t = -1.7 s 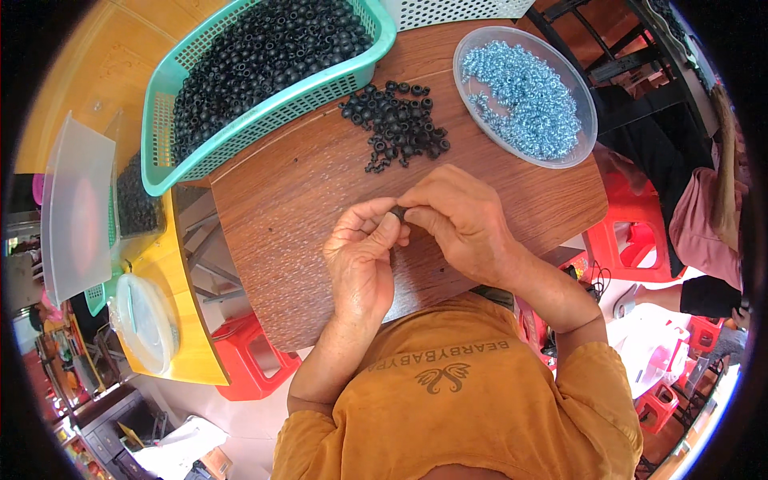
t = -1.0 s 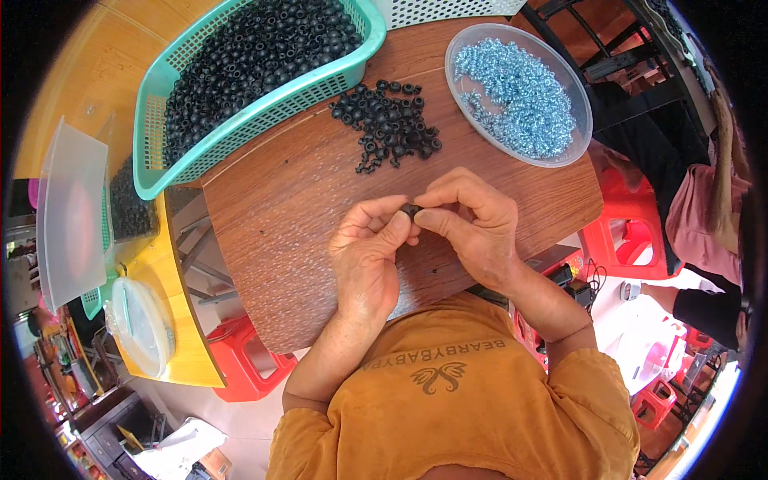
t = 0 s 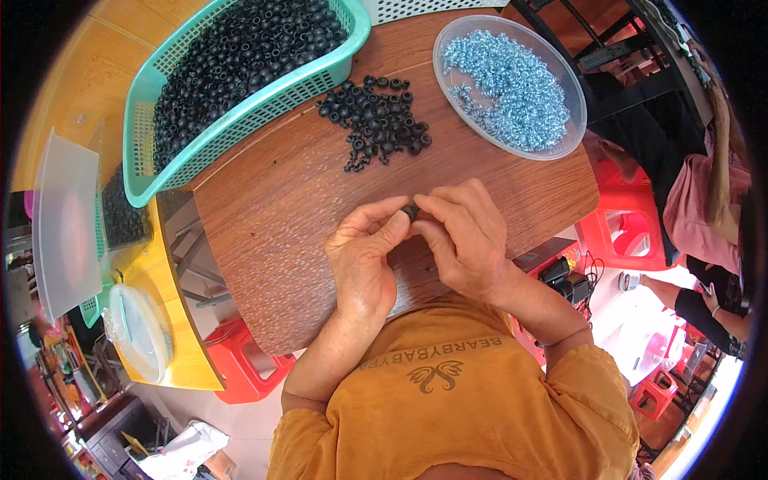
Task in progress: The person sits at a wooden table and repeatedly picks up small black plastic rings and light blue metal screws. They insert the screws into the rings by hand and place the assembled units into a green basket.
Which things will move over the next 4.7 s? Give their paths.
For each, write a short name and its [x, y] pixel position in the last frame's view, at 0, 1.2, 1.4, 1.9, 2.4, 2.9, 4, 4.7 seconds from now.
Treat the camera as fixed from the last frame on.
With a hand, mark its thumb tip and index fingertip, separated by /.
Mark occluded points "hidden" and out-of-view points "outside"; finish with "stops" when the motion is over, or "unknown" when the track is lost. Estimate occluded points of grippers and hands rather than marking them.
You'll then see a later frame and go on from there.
black round plastic ring: [409, 212] [417, 210] [453, 69] hidden hidden hidden hidden hidden
black round plastic ring: hidden hidden hidden hidden hidden [330, 159] [397, 217] [412, 225]
left hand: [402, 216]/[399, 200] [396, 222]/[395, 208] [348, 187]/[345, 168] [350, 171]/[353, 147] [364, 155]/[359, 140] [328, 158]/[333, 148] [396, 220]/[397, 208] [411, 228]/[412, 219]
right hand: [426, 225]/[428, 201] [428, 213]/[430, 193] [458, 82]/[462, 62] outside [445, 62]/[444, 48] [418, 169]/[418, 158] [428, 207]/[421, 191] [461, 73]/[454, 70]

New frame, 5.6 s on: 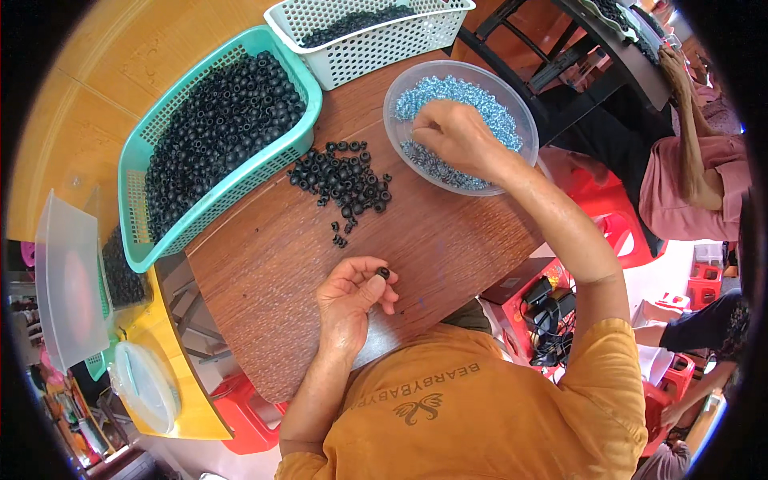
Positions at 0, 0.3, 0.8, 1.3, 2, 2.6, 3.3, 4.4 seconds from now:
black round plastic ring: [382, 274] [368, 265] [361, 261] [363, 261] [361, 261] [357, 264] [362, 276] [329, 277]
light blue metal screw: hidden [380, 213] [381, 234] [379, 234] [374, 236] [368, 244] [366, 277] hidden
left hand: [379, 275]/[381, 266] [366, 267]/[367, 258] [360, 263]/[363, 256] [360, 264]/[363, 255] [358, 263]/[362, 256] [356, 267]/[356, 257] [362, 284]/[356, 266] [324, 280]/[326, 269]
right hand: [419, 136]/[426, 133] [390, 219]/[396, 211] [404, 234]/[394, 225] [393, 233]/[395, 230] [389, 237]/[393, 231] [380, 248]/[389, 246] [375, 273]/[380, 279] [338, 233]/[336, 224]

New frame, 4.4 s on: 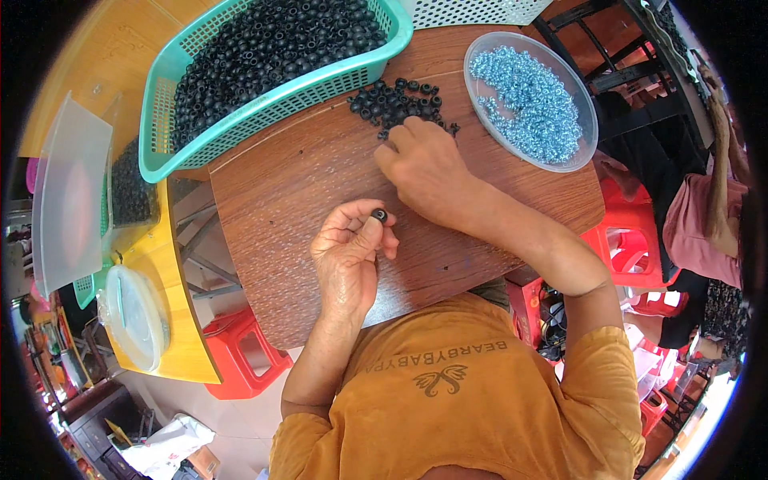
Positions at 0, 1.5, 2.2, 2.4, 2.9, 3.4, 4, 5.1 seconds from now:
black round plastic ring: [378, 215] [423, 214] [424, 212] [423, 210] [427, 216] hidden hidden hidden
left hand: [373, 217]/[376, 206] [422, 221]/[419, 201] [420, 218]/[420, 205] [419, 216]/[420, 205] [420, 220]/[421, 209] [433, 221]/[432, 215] [397, 163]/[384, 152] [385, 149]/[379, 141]
right hand: [394, 171]/[393, 162] [442, 219]/[439, 208] [441, 213]/[442, 203] [440, 217]/[442, 199] [438, 224]/[443, 197] [444, 233]/[452, 217] outside [454, 178]/[459, 176]

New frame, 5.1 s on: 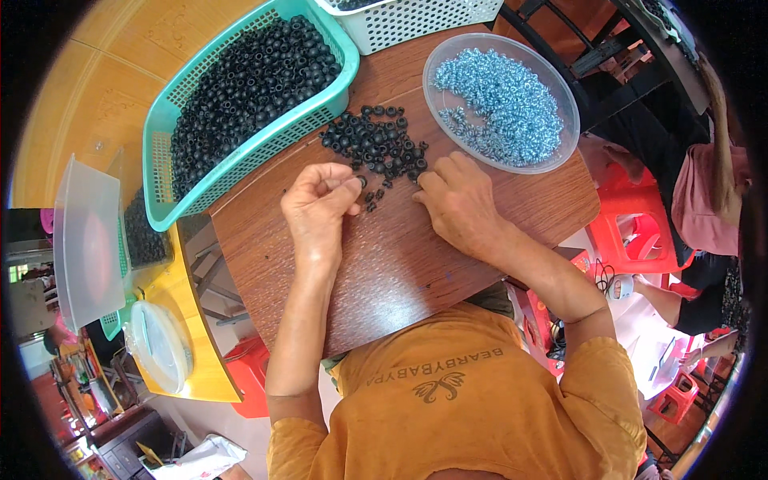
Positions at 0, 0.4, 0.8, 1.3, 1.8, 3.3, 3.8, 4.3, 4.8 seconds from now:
black round plastic ring: [360, 181] [363, 217] [372, 230] [378, 240] [372, 238] [355, 249] [370, 242] [384, 239] [390, 237]
light blue metal screw: [413, 185] [411, 185] [401, 215] [387, 244] [383, 245] hidden hidden hidden hidden
small black plastic cap: hidden hidden hidden hidden hidden [372, 198] [390, 229] [389, 241] [397, 235]
left hand: [356, 179]/[349, 172] [358, 218]/[358, 203] [365, 234]/[369, 217] [374, 244]/[373, 225] [366, 238]/[369, 225] [353, 254]/[349, 238] [366, 246]/[365, 231] [385, 245]/[379, 227] [387, 243]/[380, 225]
right hand: [429, 196]/[433, 194] [423, 192]/[430, 192] [413, 220]/[420, 217] [397, 247]/[404, 242] [393, 246]/[395, 245] [386, 221]/[381, 213] [397, 237]/[401, 224] [406, 239]/[398, 233] [409, 236]/[405, 226]

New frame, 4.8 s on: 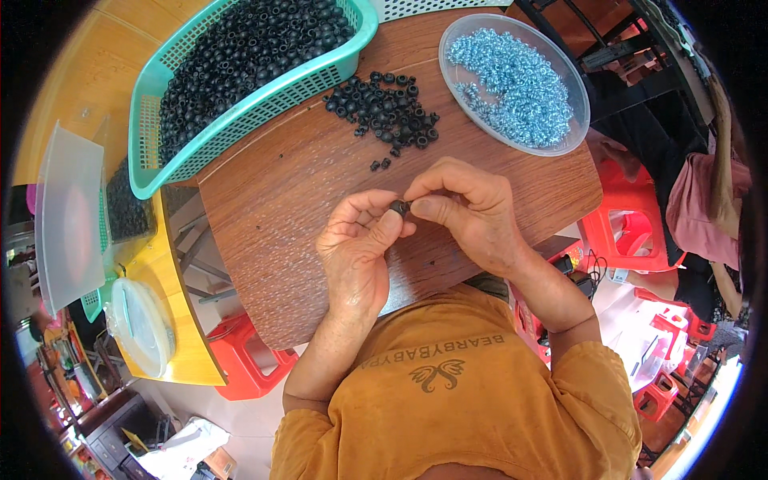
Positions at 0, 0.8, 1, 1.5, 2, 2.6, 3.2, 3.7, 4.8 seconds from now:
black round plastic ring: [398, 208] [398, 207] [400, 209] [406, 207] [407, 209] [406, 208] [445, 165] hidden hidden
left hand: [394, 214]/[387, 195] [400, 215]/[391, 196] [402, 214]/[394, 198] [404, 212]/[403, 201] [398, 213]/[392, 203] [386, 207]/[384, 193] [373, 211]/[367, 188] [327, 141]/[325, 115] [348, 171]/[342, 157]
right hand: [419, 208]/[416, 197] [418, 208]/[417, 199] [423, 207]/[416, 204] [422, 208]/[416, 195] [413, 224]/[417, 196] [403, 217]/[416, 196] [445, 180]/[454, 157] outside [453, 147]/[452, 128]

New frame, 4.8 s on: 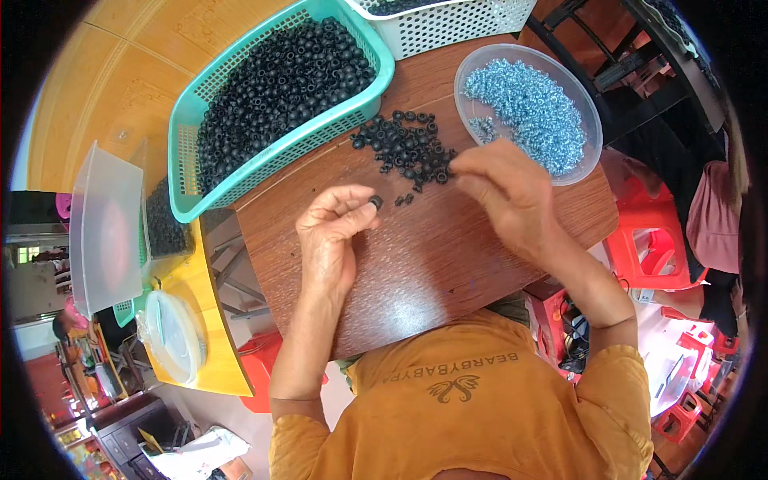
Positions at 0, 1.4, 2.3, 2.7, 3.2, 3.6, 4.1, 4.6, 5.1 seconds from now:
black round plastic ring: [374, 203] [420, 263] stops
left hand: [372, 207]/[366, 193] [418, 264]/[412, 248] stops
right hand: [465, 184]/[463, 167] [515, 120]/[507, 108] [499, 122]/[481, 116] [495, 119]/[483, 115] [510, 117]/[494, 108] [518, 125]/[508, 115] [507, 113]/[502, 106] [508, 101]/[505, 97] [496, 109]/[495, 104]

